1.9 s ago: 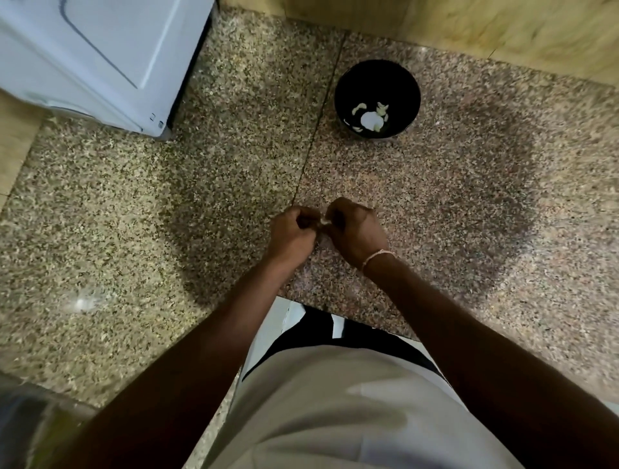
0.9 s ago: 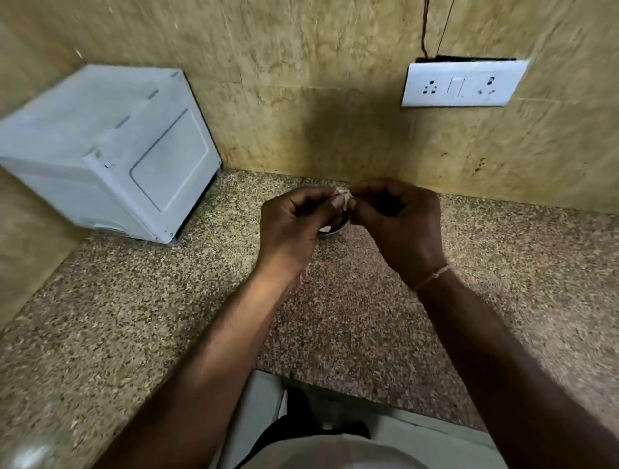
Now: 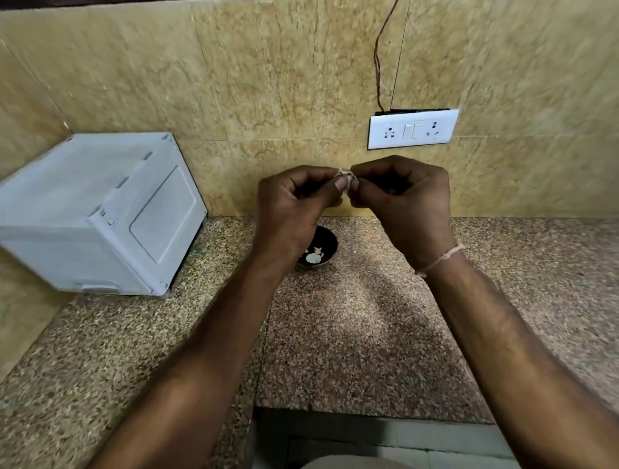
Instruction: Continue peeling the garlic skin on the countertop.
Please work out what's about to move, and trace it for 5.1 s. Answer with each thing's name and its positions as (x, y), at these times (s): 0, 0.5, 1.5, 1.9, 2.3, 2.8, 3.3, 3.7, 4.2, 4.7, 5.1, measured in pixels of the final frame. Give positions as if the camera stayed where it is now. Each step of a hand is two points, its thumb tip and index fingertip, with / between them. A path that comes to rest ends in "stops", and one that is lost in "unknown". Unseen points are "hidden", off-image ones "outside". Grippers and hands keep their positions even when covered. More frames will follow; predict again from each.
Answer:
small garlic clove: (346, 178) (365, 180) (368, 181) (369, 180) (373, 181) (359, 203) (293, 278) (251, 325) (288, 323) (314, 339) (327, 335)
larger garlic clove: hidden hidden hidden hidden hidden (365, 203) (304, 277) (286, 330) stops
left hand: (339, 183)/(338, 177) (351, 190)/(355, 184) (364, 187)/(359, 187) (368, 189)/(360, 189) (371, 191)/(364, 191) (352, 207)/(355, 206) (287, 284)/(291, 285) (251, 330)/(254, 331) (285, 324)/(286, 325) (315, 327)/(315, 331) (327, 338)/(325, 352)
right hand: (355, 184)/(358, 176) (371, 190)/(376, 171) (374, 186)/(377, 171) (373, 187)/(377, 171) (378, 190)/(381, 175) (372, 204)/(367, 194) (305, 282)/(304, 280) (286, 335)/(287, 331) (292, 319)/(287, 311) (328, 325)/(328, 321) (336, 328)/(330, 328)

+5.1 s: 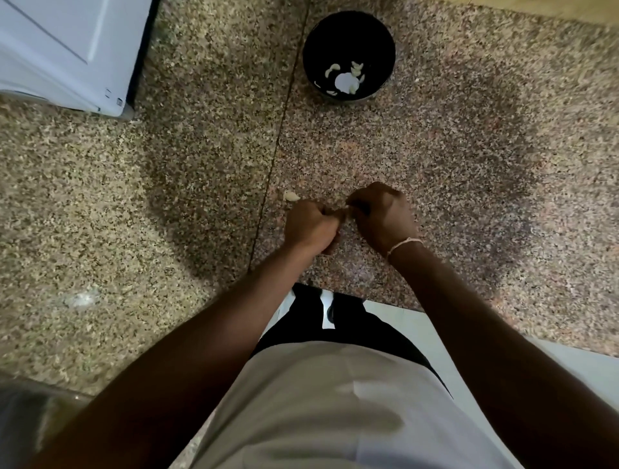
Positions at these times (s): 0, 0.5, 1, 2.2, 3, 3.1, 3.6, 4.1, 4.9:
small garlic clove: (344, 210) (343, 207) (343, 206) (345, 204) (346, 208) (344, 206) (357, 206) (363, 200) (356, 188)
left hand: (344, 213)/(337, 230) (340, 206)/(338, 223) (339, 207)/(339, 219) (343, 203)/(340, 218) (343, 205)/(339, 218) (341, 206)/(336, 213) (353, 203)/(356, 209) (359, 197)/(364, 203) (351, 187)/(352, 192)
right hand: (359, 204)/(351, 202) (356, 203)/(351, 202) (355, 204)/(351, 203) (353, 203)/(351, 201) (353, 204)/(353, 205) (354, 204)/(353, 205) (371, 205)/(364, 202) (376, 198)/(369, 191) (381, 201)/(381, 192)

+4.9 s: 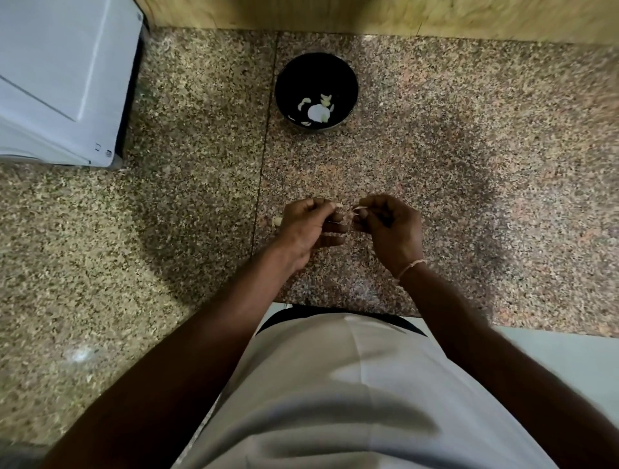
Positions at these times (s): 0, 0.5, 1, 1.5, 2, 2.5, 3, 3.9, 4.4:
left hand: (334, 206)/(336, 210) (332, 221)/(336, 217) (333, 219)/(334, 216) (340, 218)/(339, 215) (339, 217)/(339, 215) (340, 216)/(342, 214) (336, 211)/(339, 214) (327, 207)/(326, 209) (328, 205)/(331, 209)
right hand: (364, 215)/(363, 207) (349, 225)/(348, 213) (342, 222)/(344, 212) (349, 219)/(357, 206) (350, 214)/(346, 216) (351, 211)/(350, 218) (348, 214)/(349, 222) (339, 215)/(338, 220) (344, 211)/(344, 217)

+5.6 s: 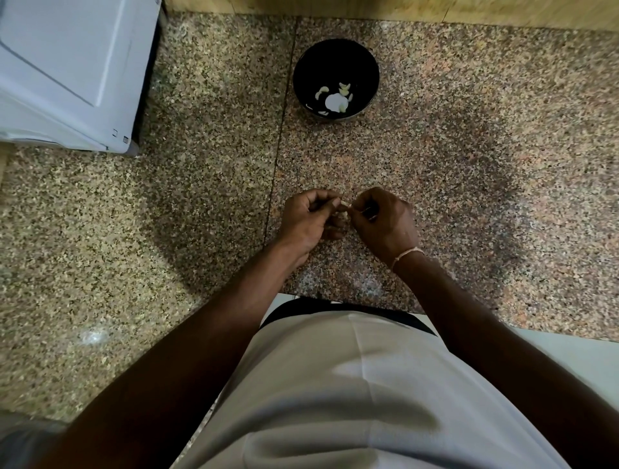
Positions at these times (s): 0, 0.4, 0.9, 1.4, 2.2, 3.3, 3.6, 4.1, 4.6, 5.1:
small garlic clove: (344, 206) (344, 202) (345, 202) (347, 202) (348, 205) (354, 211) stops
left hand: (336, 205)/(339, 201) (337, 205)/(339, 201) (340, 205)/(341, 204) (341, 206)/(343, 205) (342, 210)/(344, 210) (339, 223)/(330, 224) (328, 215)/(323, 234) (334, 224)/(334, 218) (336, 220)/(340, 212) (353, 217)/(353, 217)
right hand: (357, 209)/(360, 208) (352, 205)/(348, 198) (356, 207)/(353, 202) (352, 210)/(355, 201) (348, 218)/(354, 202) (356, 216)/(359, 209) (358, 219)/(360, 212) (361, 217)/(362, 208) (364, 215)/(359, 207) (371, 205)/(363, 211)

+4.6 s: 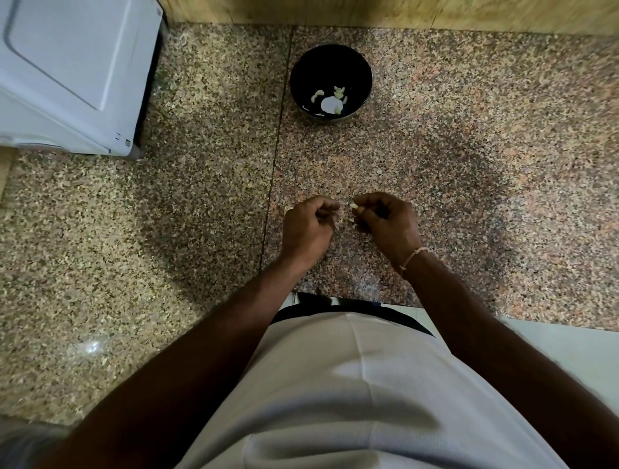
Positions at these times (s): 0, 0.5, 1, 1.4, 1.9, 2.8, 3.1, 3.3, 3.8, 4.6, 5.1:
small garlic clove: (354, 206) (353, 208) (344, 204) (327, 200) (316, 189) stops
papery garlic skin: hidden hidden (345, 224) (345, 224) (345, 224) (345, 224) (345, 224) (345, 224) (345, 224) (361, 219) (371, 216)
left hand: (334, 216)/(338, 208) (351, 213)/(350, 213) (336, 204)/(341, 215) (319, 196)/(325, 209) (314, 202)/(316, 212) (340, 230)/(344, 225) (319, 228)/(319, 217) (329, 229)/(324, 219) (331, 236)/(333, 228) (327, 243)/(327, 232) (360, 238)/(352, 230)
right hand: (361, 211)/(356, 203) (367, 201)/(360, 206) (355, 197)/(352, 204) (333, 199)/(334, 197) (335, 178)/(330, 180) (353, 217)/(348, 212) (347, 212)/(331, 201) (348, 226)/(330, 218) (367, 226)/(350, 222) (355, 221)/(352, 226) (378, 222)/(376, 216)

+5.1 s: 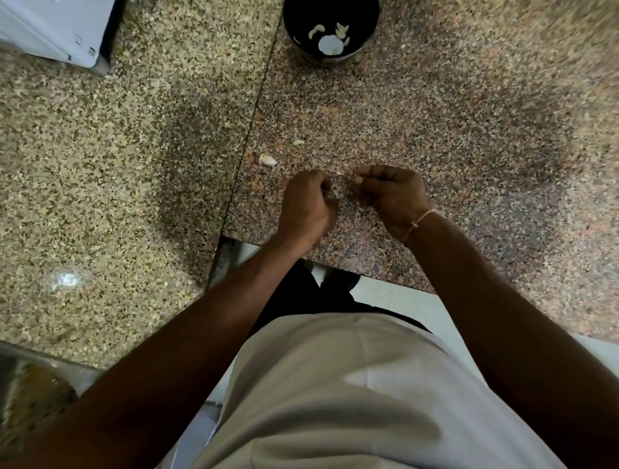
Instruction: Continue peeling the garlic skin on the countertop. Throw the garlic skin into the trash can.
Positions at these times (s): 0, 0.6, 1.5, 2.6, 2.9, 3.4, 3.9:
papery garlic skin: (350, 177) (332, 170) (359, 174) (312, 201) (247, 325) outside outside
left hand: (336, 200)/(328, 190) (321, 189)/(325, 191) (312, 183)/(312, 184) (286, 237)/(286, 239) (233, 373)/(231, 380) outside outside
right hand: (357, 185)/(355, 178) (345, 164)/(337, 166) (361, 179)/(364, 173) (313, 220)/(311, 214) (249, 361)/(241, 360) outside outside

